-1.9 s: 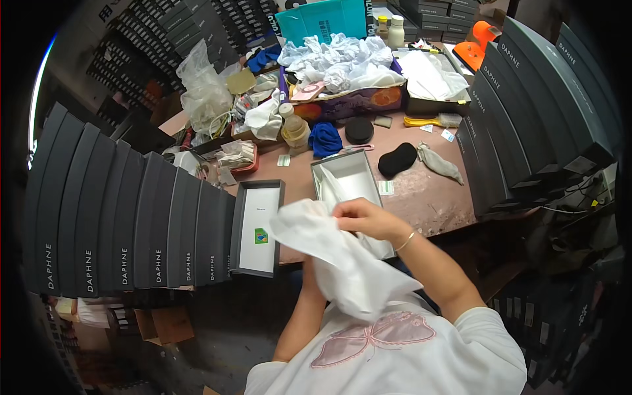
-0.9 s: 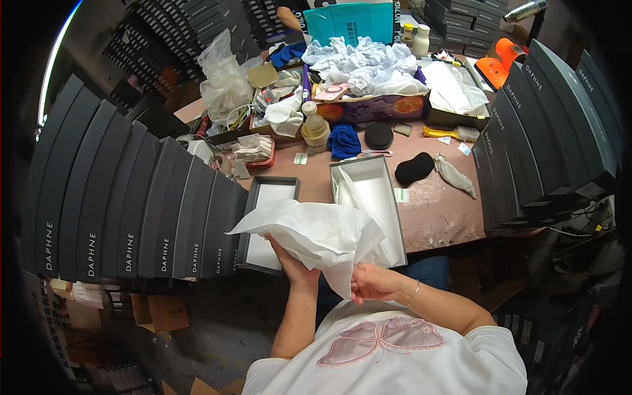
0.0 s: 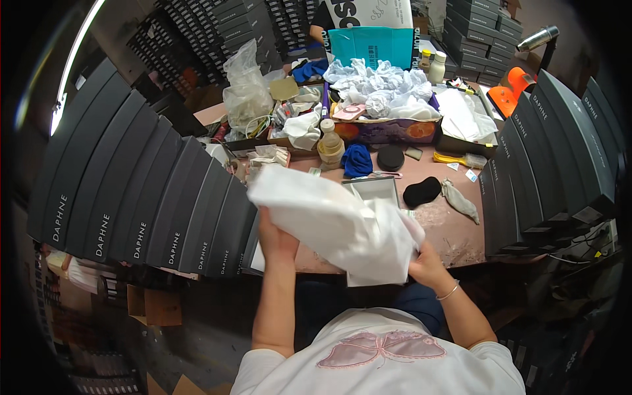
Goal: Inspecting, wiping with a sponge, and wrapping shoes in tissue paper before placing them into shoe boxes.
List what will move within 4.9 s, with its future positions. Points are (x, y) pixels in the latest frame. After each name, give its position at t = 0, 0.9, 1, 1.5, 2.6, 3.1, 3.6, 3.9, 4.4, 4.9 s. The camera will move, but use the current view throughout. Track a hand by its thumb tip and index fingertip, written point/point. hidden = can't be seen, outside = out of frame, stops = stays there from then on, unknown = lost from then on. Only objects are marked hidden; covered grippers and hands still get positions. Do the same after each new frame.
white tissue wrapper: (338, 223) (281, 198) stops
white slingback high-heeled shoe: hidden (354, 268) (349, 272) (341, 269) (337, 294) (350, 298) (351, 300) (355, 300) (350, 293) (361, 290)
crumpled white paper wad: hidden (353, 272) (350, 275) (363, 265) (381, 213) stops
left hand: (262, 201)/(275, 192) (341, 269)/(370, 276) (342, 275)/(364, 279) (346, 293)/(357, 275) (312, 258)/(323, 260) (332, 264)/(337, 256) (337, 262)/(343, 257) (345, 268)/(347, 261) (337, 254)/(342, 247) (351, 253)/(356, 247)
right hand: (391, 260)/(398, 222) (368, 286)/(368, 270) (358, 325)/(358, 312) (364, 271)/(363, 258) (320, 307)/(333, 296) (361, 324)/(356, 313) (335, 293)/(347, 275) (346, 302)/(355, 287) (337, 300)/(339, 273) (344, 313)/(356, 290)

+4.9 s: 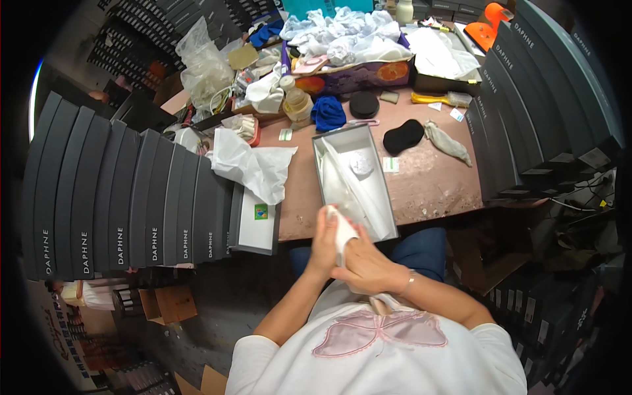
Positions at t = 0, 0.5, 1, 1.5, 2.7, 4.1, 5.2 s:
white slingback high-heeled shoe: (348, 252) (352, 263) (345, 249) (333, 232) (323, 213) (306, 220) (322, 222)
crumpled white paper wad: (360, 165) (360, 165) (349, 198) (332, 240) hidden hidden hidden
left hand: (331, 213)/(337, 206) (344, 239)/(335, 223) (342, 260)/(360, 250) (344, 263)/(338, 232) (306, 227)/(331, 228) (279, 221)/(313, 201) (278, 231)/(293, 223)
right hand: (332, 280)/(345, 252) (361, 298)/(360, 279) (369, 171)/(358, 159) (347, 263)/(341, 254) (338, 270)/(338, 260) (336, 253)/(329, 237) (378, 197)/(368, 211)

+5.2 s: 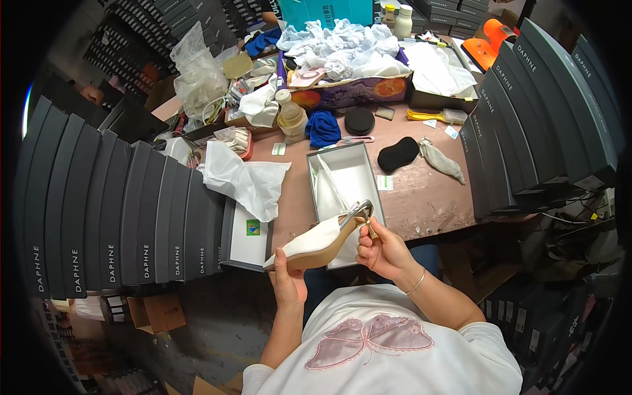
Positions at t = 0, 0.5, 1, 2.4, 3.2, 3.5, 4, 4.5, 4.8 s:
white slingback high-heeled shoe: (318, 242) (346, 276) (339, 269) (342, 253) (344, 231) (341, 250) (344, 265) stops
off-white wiping cloth: (441, 161) (441, 161) (441, 161) (441, 161) (431, 171) (403, 288) (380, 290) (377, 298) (380, 287)
left hand: (274, 251)/(288, 241) (304, 255)/(309, 252) (292, 238)/(301, 244) (339, 273)/(339, 252) (331, 256)/(347, 243) (322, 268)/(348, 258) (341, 283)/(352, 269) stops
right hand: (374, 217)/(364, 232) (374, 290)/(355, 260) (376, 293)/(356, 271) (362, 299)/(352, 277) (432, 165)/(429, 166) (405, 291)/(403, 283) (376, 311)/(378, 301) (373, 321)/(368, 310) (368, 311)/(362, 302)

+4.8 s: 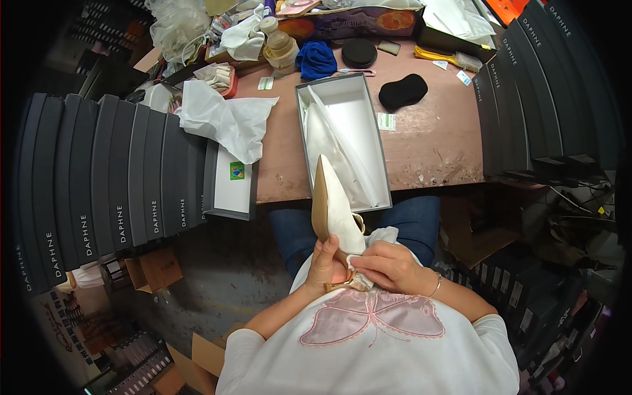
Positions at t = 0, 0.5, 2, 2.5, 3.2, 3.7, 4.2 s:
white slingback high-heeled shoe: (335, 217) (334, 218) (278, 183) (458, 123) stops
off-white wiping cloth: (377, 245) (368, 270) (409, 118) stops
white tissue wrapper: (327, 146) (327, 146) (327, 146) (327, 146) (306, 141) (301, 155) (308, 237)
white slingback high-heeled shoe: hidden hidden hidden hidden (306, 145) (304, 162) hidden
left hand: (330, 238)/(346, 224) (325, 239)/(343, 224) (281, 212)/(302, 179) (341, 194)/(333, 176) (304, 183)/(297, 160) (293, 198)/(295, 179) (261, 205)/(298, 211)
right hand: (361, 271)/(355, 261) (372, 283)/(364, 274) (373, 173)/(370, 137) (462, 158)/(469, 126) (315, 177)/(325, 123) (292, 231)/(286, 220) (367, 218)/(359, 190)

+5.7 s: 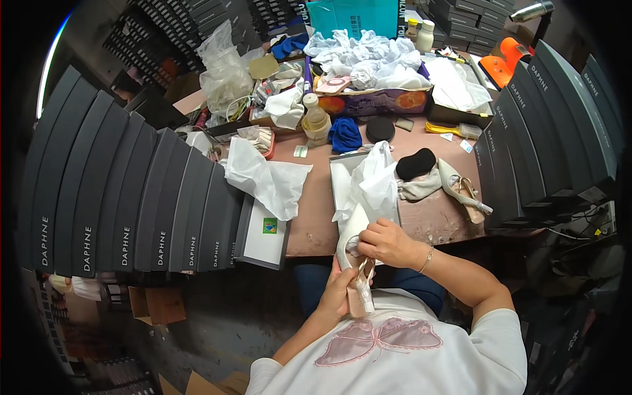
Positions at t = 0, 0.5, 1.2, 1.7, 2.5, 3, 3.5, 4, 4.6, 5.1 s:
white slingback high-heeled shoe: (354, 255) (333, 243) (324, 261) (345, 273) (349, 278) (347, 280) (346, 259) (350, 259) (315, 239) (320, 240)
crumpled white paper wad: (355, 243) (357, 198) (371, 201) (371, 201) (371, 201) (371, 201) (368, 194) (352, 247) hidden hidden
left hand: (353, 268)/(353, 248) (331, 254)/(329, 238) (308, 233)/(311, 225) (325, 238)/(331, 225) (328, 245)/(332, 232) (327, 245)/(341, 235) (346, 270)/(348, 256) (355, 274)/(342, 244) (315, 239)/(342, 219) (315, 242)/(350, 221)
right hand: (368, 253)/(366, 249) (357, 205)/(355, 202) (312, 275)/(319, 263) (352, 282)/(343, 261) (334, 277)/(347, 272) (358, 305)/(349, 294) (369, 205)/(367, 190) (358, 252)/(353, 233) (353, 294)/(347, 273) (349, 294)/(344, 285)

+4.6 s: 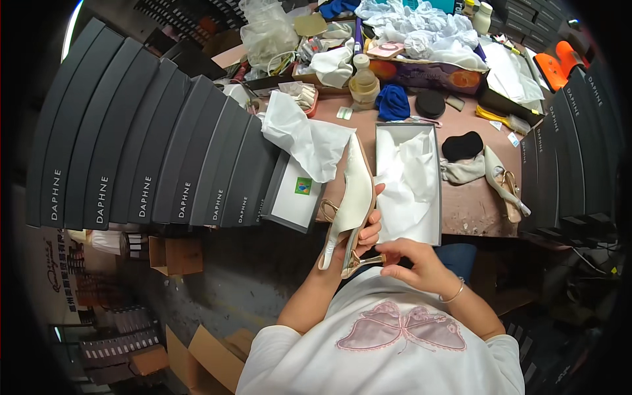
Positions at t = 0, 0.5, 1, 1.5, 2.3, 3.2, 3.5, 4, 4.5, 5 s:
white slingback high-heeled shoe: (353, 205) (357, 208) (380, 204) (378, 214) (375, 218) (379, 227) (373, 219) (374, 249) (371, 246) (357, 246)
black oval sponge: (462, 146) (462, 146) (462, 146) (462, 146) (462, 146) (455, 128) (437, 103) (395, 210) (388, 222) (460, 147)
left hand: (352, 206)/(383, 189) (352, 209)/(391, 192) (328, 208)/(354, 204) (326, 219)/(356, 216) (331, 229)/(356, 224) (372, 231)/(391, 211) (367, 212)/(382, 195) (383, 242)/(387, 220) (368, 256)/(375, 238) (369, 263)/(386, 245)
right hand: (383, 272)/(381, 248) (379, 271)/(375, 260) (441, 202)/(428, 207) (433, 211)/(420, 220) (419, 210)/(411, 203) (459, 140)/(457, 116) (438, 112)/(438, 100) (423, 209)/(409, 194) (410, 246)/(395, 235) (393, 251)/(377, 192)

